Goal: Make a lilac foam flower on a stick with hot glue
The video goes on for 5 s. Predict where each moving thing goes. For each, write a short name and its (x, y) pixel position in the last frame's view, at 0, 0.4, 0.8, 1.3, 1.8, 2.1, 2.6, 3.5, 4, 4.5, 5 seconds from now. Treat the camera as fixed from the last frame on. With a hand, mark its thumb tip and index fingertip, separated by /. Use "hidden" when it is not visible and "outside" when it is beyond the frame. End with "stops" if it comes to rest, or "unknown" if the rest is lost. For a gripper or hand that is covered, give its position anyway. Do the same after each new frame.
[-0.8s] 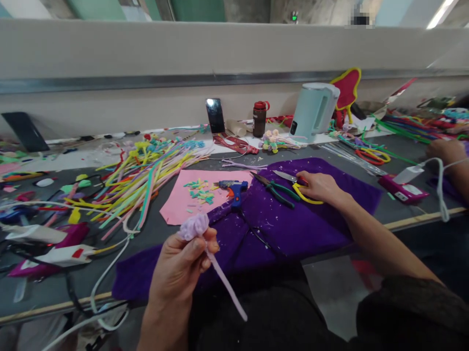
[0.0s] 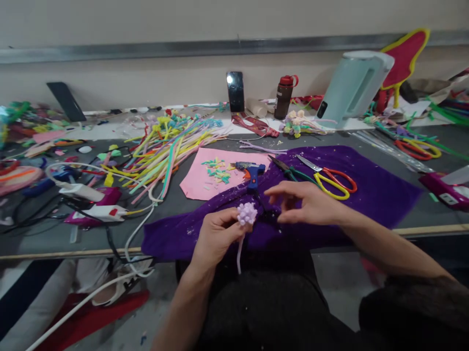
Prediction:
lilac flower with stem: (247, 214) (262, 217) (264, 216) (263, 215) (255, 210) (251, 208) (261, 219) (264, 217) (256, 210) (259, 212) (263, 204)
left hand: (248, 223)/(249, 222) (255, 225)/(259, 227) (259, 224)/(261, 226) (261, 221)/(260, 224) (262, 221)/(261, 225) (254, 217)/(255, 222) (261, 227)/(258, 241) (263, 228)/(262, 231) (254, 217)/(253, 223) (257, 221)/(254, 227) (246, 211)/(254, 216)
right hand: (281, 219)/(268, 195) (262, 238)/(248, 208) (263, 230)/(254, 213) (260, 227)/(252, 213) (261, 217)/(257, 217) (264, 222)/(253, 198) (263, 240)/(248, 212) (262, 232)/(255, 220) (265, 201)/(251, 200) (261, 224)/(249, 209) (264, 213)/(254, 199)

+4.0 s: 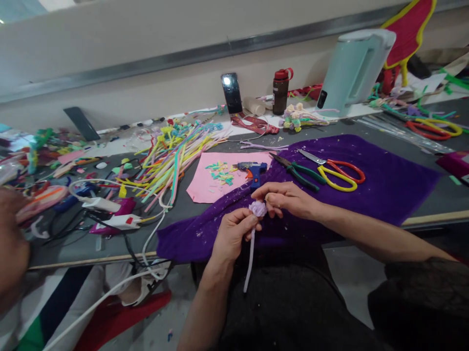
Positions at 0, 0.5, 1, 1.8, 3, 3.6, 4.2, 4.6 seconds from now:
lilac flower with stem: (258, 209) (261, 210) (264, 202) (262, 207) (233, 203) (229, 208) (232, 204) (233, 204)
left hand: (257, 216)/(257, 222) (260, 220)/(259, 226) (248, 210)/(257, 214) (263, 218)/(261, 220) (235, 210)/(239, 211) (232, 215)/(237, 216) (237, 212)/(239, 212) (237, 211)/(241, 213)
right hand: (265, 200)/(253, 199) (263, 222)/(251, 208) (266, 211)/(256, 199) (264, 216)/(255, 203) (269, 203)/(266, 202) (263, 191)/(261, 189) (292, 178)/(297, 169) (295, 168)/(300, 170)

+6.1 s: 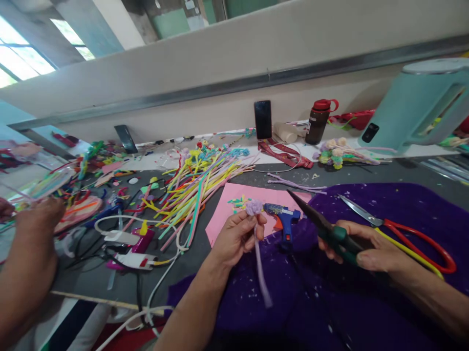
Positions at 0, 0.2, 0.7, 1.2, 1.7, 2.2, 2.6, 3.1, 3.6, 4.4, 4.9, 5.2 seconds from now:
lilac flower with stem: (254, 208) (248, 203) (259, 208) (262, 210) (262, 211) stops
green-handled long-nose pliers: (333, 235) (329, 233) (316, 237) (314, 240) (315, 240) (315, 241) (314, 242) (314, 243) (316, 246) stops
left hand: (257, 218)/(263, 223) (251, 214)/(258, 218) (262, 215)/(267, 219) (264, 217)/(265, 225) (262, 218)/(263, 231) stops
right hand: (359, 261)/(337, 247) (353, 266)/(335, 250) (333, 266)/(333, 254) (336, 266)/(336, 258) (336, 266)/(337, 259) (335, 270)/(337, 260) (334, 271)/(336, 261) (334, 270)/(336, 263) (340, 276)/(342, 267) (339, 278)/(343, 267) (338, 277)/(347, 270) (338, 276)/(349, 270)

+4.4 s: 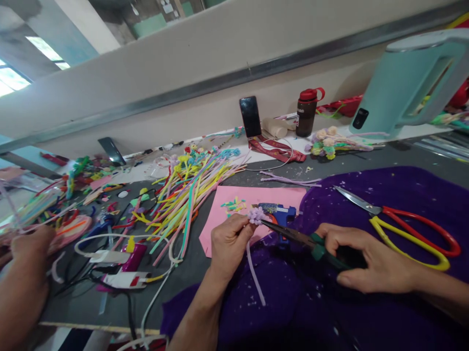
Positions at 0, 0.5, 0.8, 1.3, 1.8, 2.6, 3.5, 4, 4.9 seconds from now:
lilac flower with stem: (256, 215) (255, 215) (255, 216) (255, 216) (255, 217) (254, 218) (254, 219) (255, 219) (229, 215)
left hand: (254, 224)/(254, 236) (254, 224)/(255, 236) (253, 225)/(255, 236) (253, 225)/(257, 230) (251, 227)/(256, 223) (250, 226)/(254, 219) (251, 225)/(256, 223) (252, 227)/(257, 224) (234, 228)/(241, 229)
right hand: (340, 278)/(343, 266) (338, 277)/(347, 269) (338, 277)/(349, 269) (339, 281)/(350, 271) (339, 282)/(350, 272) (341, 285)/(350, 274) (338, 276)/(351, 270) (344, 265)/(346, 271) (354, 288)/(344, 275)

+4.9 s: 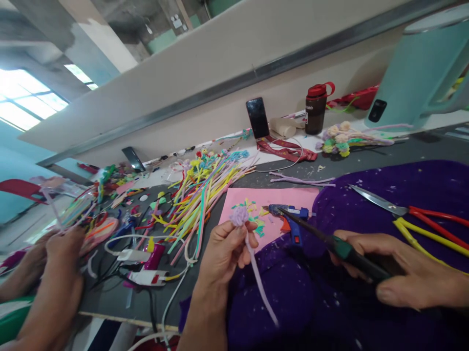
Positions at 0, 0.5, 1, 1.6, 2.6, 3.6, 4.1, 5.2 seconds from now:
lilac flower with stem: (240, 216) (233, 288) outside outside outside outside outside outside
green-handled long-nose pliers: (337, 247) (381, 262) outside outside outside outside hidden outside
left hand: (244, 230)/(252, 231) (241, 314)/(246, 302) outside outside outside outside outside outside
right hand: (376, 297)/(364, 282) outside/(379, 299) unknown

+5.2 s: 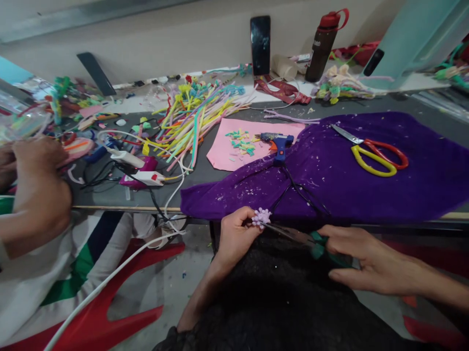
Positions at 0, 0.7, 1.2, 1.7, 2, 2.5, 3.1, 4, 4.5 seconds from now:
green-handled long-nose pliers: (315, 244) (324, 243) (322, 247) (318, 244) (316, 244) (319, 246) (332, 249) (324, 251) (326, 253)
right hand: (333, 271)/(340, 271) (344, 272)/(353, 270) (346, 281)/(353, 274) (340, 278)/(346, 272) (336, 273)/(342, 271) (342, 274)/(359, 270) (361, 288)/(366, 284) (351, 289)/(353, 281) (351, 291)/(356, 285)

